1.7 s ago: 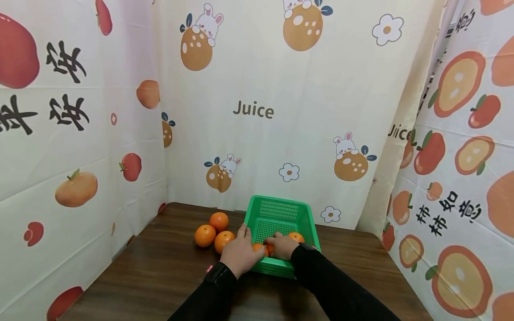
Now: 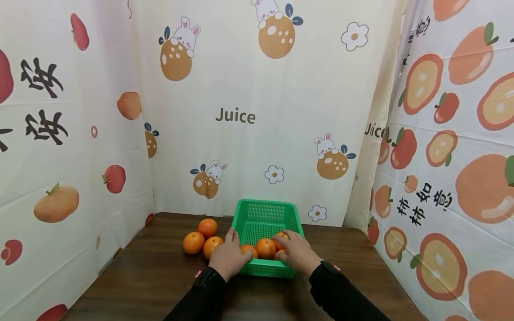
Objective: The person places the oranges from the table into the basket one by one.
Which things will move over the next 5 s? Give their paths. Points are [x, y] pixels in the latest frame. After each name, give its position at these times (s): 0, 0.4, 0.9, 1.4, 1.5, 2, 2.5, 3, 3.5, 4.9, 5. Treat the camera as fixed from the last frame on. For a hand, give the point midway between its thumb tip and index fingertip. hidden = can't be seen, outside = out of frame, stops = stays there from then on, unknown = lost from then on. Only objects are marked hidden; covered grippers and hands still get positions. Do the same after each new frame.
left hand: [242, 243] [243, 243] [242, 244] [243, 243] [243, 243] [244, 241] [239, 237] [212, 231] [206, 245] [200, 241] [200, 239]
right hand: [274, 249] [278, 246] [288, 245] [292, 246] [292, 246] [293, 247] stops

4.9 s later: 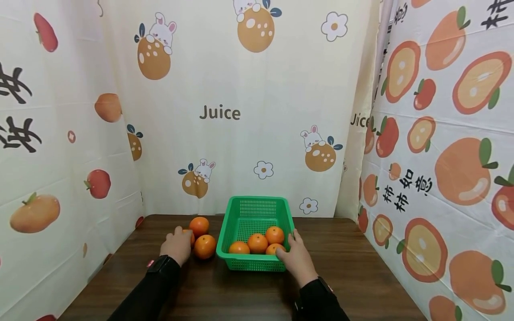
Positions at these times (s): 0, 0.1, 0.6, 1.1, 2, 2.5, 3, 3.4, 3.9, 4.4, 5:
orange: [186, 239] [186, 239] [184, 238] [184, 238] [179, 240] [178, 241] [176, 241] [175, 236] [179, 230] [194, 225] [211, 219]
left hand: [189, 241] [189, 239] [188, 237] [186, 241] [182, 243] [182, 247] [180, 246] [180, 241] [183, 235] [201, 228] [218, 222]

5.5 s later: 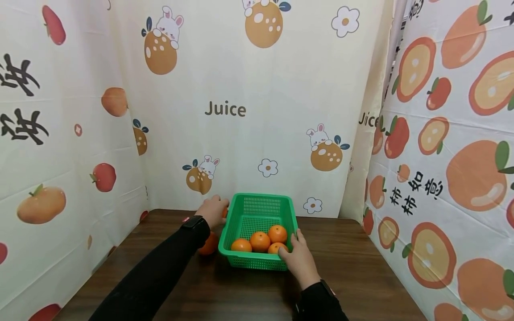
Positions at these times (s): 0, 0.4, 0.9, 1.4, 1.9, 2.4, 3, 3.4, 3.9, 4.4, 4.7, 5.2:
orange: [220, 213] [226, 212] [235, 213] [240, 215] [242, 217] [244, 222] [244, 225] [246, 227] [245, 228] stops
left hand: [228, 215] [234, 215] [243, 217] [247, 220] [246, 223] [247, 229] [247, 233] stops

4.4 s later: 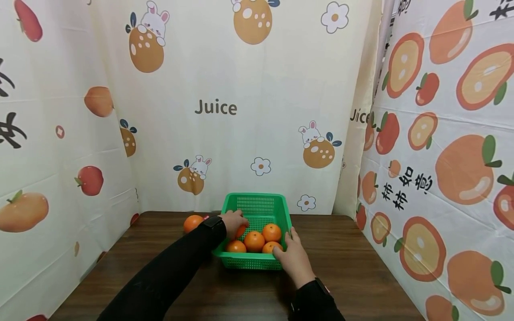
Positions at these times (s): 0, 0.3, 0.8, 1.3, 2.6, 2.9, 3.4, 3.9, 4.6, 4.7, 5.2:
left hand: [240, 236] [240, 235] [241, 236] [241, 236] [242, 237] [241, 235] [240, 234] [235, 232] [220, 219] [216, 220] [209, 230]

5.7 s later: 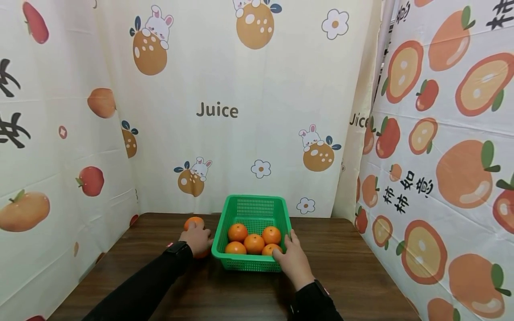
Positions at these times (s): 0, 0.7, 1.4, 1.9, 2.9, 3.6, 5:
orange: [202, 249] [202, 248] [203, 246] [203, 247] [203, 250] [204, 250] [212, 212]
left hand: [211, 239] [212, 241] [210, 250] [209, 253] [209, 256] [209, 254] [220, 213]

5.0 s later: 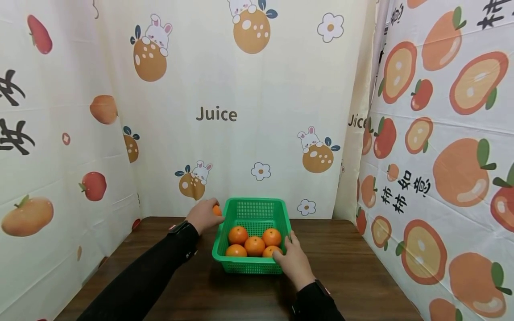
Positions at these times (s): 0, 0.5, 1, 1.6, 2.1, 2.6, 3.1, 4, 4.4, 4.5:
orange: [212, 214] [231, 212] [234, 218] [234, 222] [232, 218] [236, 216] [241, 216] [248, 216] stops
left hand: [220, 216] [239, 214] [243, 220] [244, 222] [241, 219] [246, 219] [252, 218] stops

